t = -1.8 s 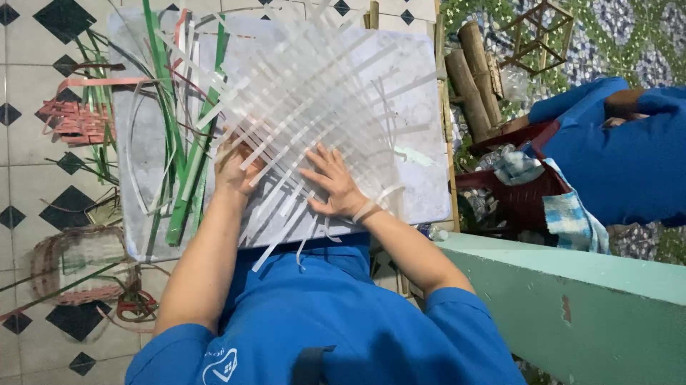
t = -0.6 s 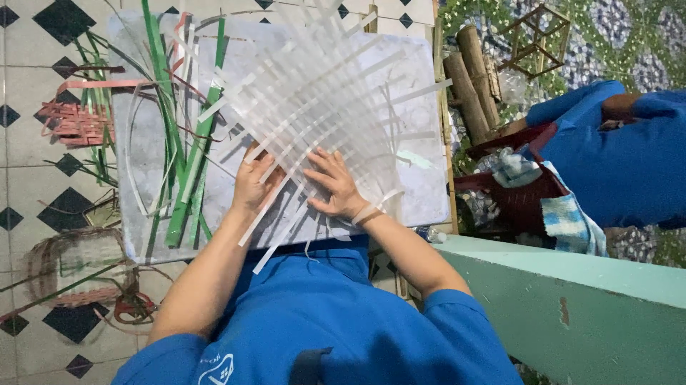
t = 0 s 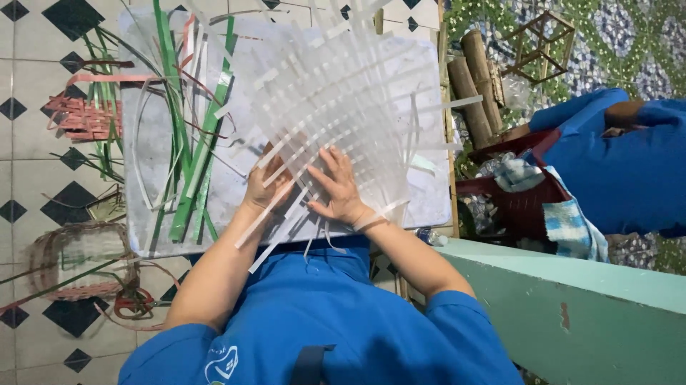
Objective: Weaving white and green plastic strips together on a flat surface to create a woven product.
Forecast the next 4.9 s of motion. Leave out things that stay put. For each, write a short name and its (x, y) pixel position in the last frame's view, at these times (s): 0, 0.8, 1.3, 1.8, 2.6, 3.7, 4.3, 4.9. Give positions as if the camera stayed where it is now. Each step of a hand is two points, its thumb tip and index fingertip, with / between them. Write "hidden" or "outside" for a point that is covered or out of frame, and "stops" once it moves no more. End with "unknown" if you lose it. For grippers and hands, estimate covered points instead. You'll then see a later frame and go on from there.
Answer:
white woven strip panel: (341, 128) (328, 135) (323, 140) (336, 157) (334, 174) (336, 175) (331, 173) (333, 168)
left hand: (278, 154)/(279, 133) (211, 108)/(250, 83) (234, 112)/(255, 106) (259, 63)/(259, 74) (307, 142)/(303, 112) (308, 198)/(331, 168) (187, 164)/(192, 136) (151, 164)/(153, 157)
right hand: (303, 205)/(304, 168) (305, 219)/(302, 184) (316, 230)/(306, 188) (320, 221)/(311, 189) (304, 246)/(296, 204) (348, 235)/(337, 202) (351, 228)/(338, 198) (334, 226)/(338, 195)

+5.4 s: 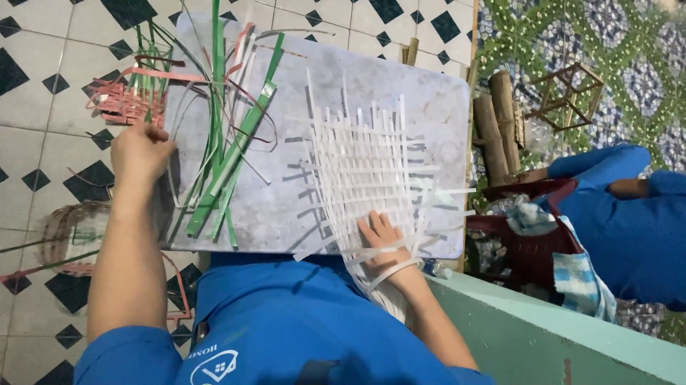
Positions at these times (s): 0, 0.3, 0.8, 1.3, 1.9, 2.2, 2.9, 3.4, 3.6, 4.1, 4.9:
white woven strip panel: (364, 192) (364, 192) (366, 191) (365, 191) (362, 190) (359, 189) (351, 184) (354, 186) (356, 188) (349, 184) (363, 190)
bunch of green and white strips: (227, 144) (228, 138) (243, 145) (247, 147) (247, 150) (244, 151) (232, 149) (231, 141) (233, 144) (238, 152) (240, 158)
long red plastic strip: (171, 75) (171, 75) (188, 98) (198, 111) (206, 123) (202, 122) (202, 135) (204, 134) (204, 134) (199, 138) (194, 139)
left hand: (168, 145)/(163, 140) (261, 175)/(267, 172) (273, 201)/(279, 201) (236, 197)/(235, 199) (245, 185)/(238, 159) (259, 187)/(256, 155) (237, 174)/(241, 146) (231, 169)/(230, 142) (238, 174)/(234, 140) (224, 172)/(217, 143) (255, 204)/(238, 201)
right hand: (365, 261)/(359, 221) (355, 254)/(358, 222) (358, 253)/(358, 219) (358, 252)/(358, 221) (356, 259)/(354, 225) (351, 262)/(346, 228) (347, 209)/(344, 206) (361, 252)/(360, 250) (368, 258)/(363, 257) (353, 250)/(347, 248) (353, 275)/(357, 224)

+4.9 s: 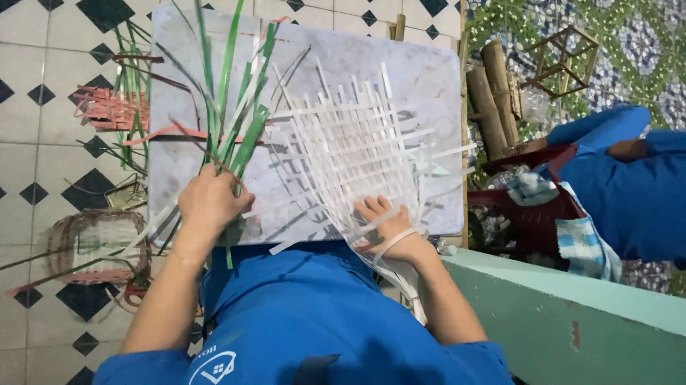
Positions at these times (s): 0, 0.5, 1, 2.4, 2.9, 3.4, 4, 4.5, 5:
white woven strip panel: (356, 171) (351, 170) (351, 172) (380, 171) (381, 171) (380, 172) (379, 166) (379, 170) (376, 164)
bunch of green and white strips: (227, 150) (225, 150) (221, 148) (222, 155) (222, 155) (222, 155) (225, 143) (219, 150) (239, 140)
single translucent white strip: hidden hidden hidden hidden hidden hidden hidden (203, 95) (259, 122)
left hand: (248, 194)/(230, 193) (239, 220)/(225, 218) (261, 195)/(274, 177) (116, 176)/(132, 181) (147, 228)/(170, 204) (166, 202)/(179, 189) (238, 103)/(235, 106) (204, 51)/(197, 51) (262, 72)/(269, 79)
right hand: (354, 256)/(354, 205) (351, 238)/(335, 214) (349, 229)/(335, 215) (376, 229)/(367, 201) (374, 236)/(366, 205) stops

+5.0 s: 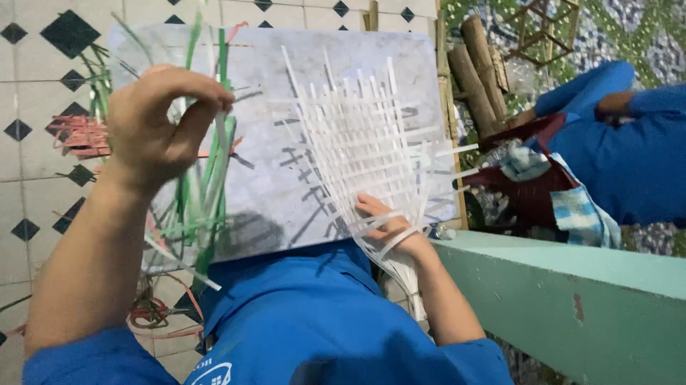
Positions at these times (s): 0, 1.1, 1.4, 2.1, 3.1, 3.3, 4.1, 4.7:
white woven strip panel: (362, 163) (347, 180) (340, 179) (339, 184) (355, 177) (372, 168) (390, 167) (394, 166)
bunch of green and white strips: (206, 171) (206, 171) (206, 171) (206, 171) (206, 171) (206, 171) (193, 168) (213, 147)
single translucent white strip: (220, 144) (320, 137) (324, 161) (503, 224) (385, 157) (399, 155) (451, 151) (451, 168)
long red plastic strip: (204, 152) (204, 152) (204, 152) (204, 152) (204, 152) (204, 152) (145, 161) (157, 148)
left hand: (215, 93)/(222, 99) (291, 75)/(280, 71) (281, 108)/(269, 102) (276, 159)/(278, 140) (360, 226)/(350, 213) (373, 209)/(363, 210) (161, 208)/(102, 201) (248, 171)/(210, 144)
right hand: (366, 234)/(354, 206) (419, 248)/(422, 240) (337, 229)/(336, 213) (426, 236)/(417, 228) (402, 194)/(398, 198) (414, 194)/(403, 197) (434, 196)/(422, 192) (427, 193)/(417, 194)

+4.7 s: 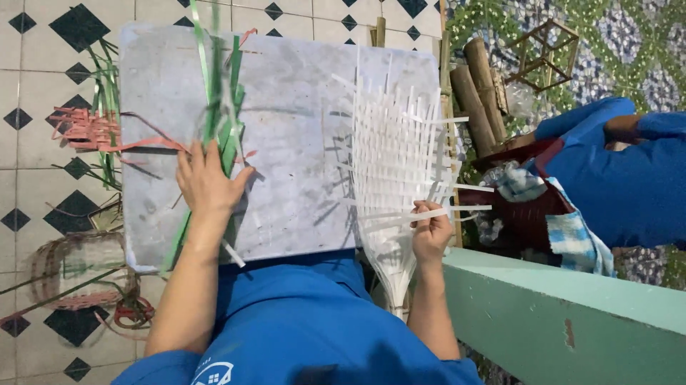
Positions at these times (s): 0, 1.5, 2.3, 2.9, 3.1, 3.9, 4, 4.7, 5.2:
white woven strip panel: (394, 176) (402, 150) (306, 188) (306, 192) (298, 187) stops
single translucent white strip: (450, 182) hidden (363, 159) (347, 118) (347, 122) (408, 145) (398, 148) (369, 113) (373, 100)
left hand: (249, 172)/(213, 142) (343, 177)/(341, 145) (247, 160)/(263, 128) (358, 218)/(360, 203) (349, 168)/(361, 145) (359, 163)/(370, 149) (360, 165)/(371, 150) (368, 180)/(378, 172) (359, 182)/(381, 160)
right hand: (425, 205)/(415, 205) (443, 190)/(431, 188) (404, 177)/(395, 174) (383, 110)/(379, 101) (382, 121)/(380, 119) (438, 158)/(433, 150) (431, 162)/(424, 158) (396, 130)/(393, 125) (398, 132)/(398, 124)

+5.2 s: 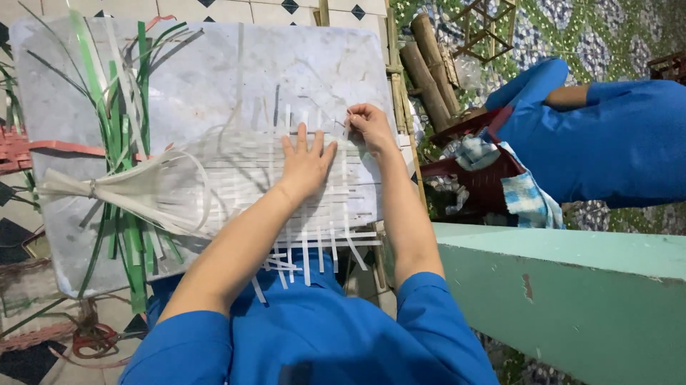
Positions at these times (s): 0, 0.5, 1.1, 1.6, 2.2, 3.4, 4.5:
single translucent white strip: (319, 86) (317, 94) (315, 119) (305, 129) (305, 127) (301, 124) (310, 137)
left hand: (316, 172)/(335, 146) (317, 169)/(333, 147) (316, 169)/(333, 146) (315, 173)/(333, 150) (321, 170)/(334, 154) (319, 140)/(326, 125) (331, 160)/(334, 157)
right hand: (349, 116)/(349, 108) (345, 119)/(345, 111) (344, 124)/(338, 125) (339, 134)/(335, 134) (340, 134)/(338, 135) (341, 127)/(339, 129) (338, 146)/(340, 148)

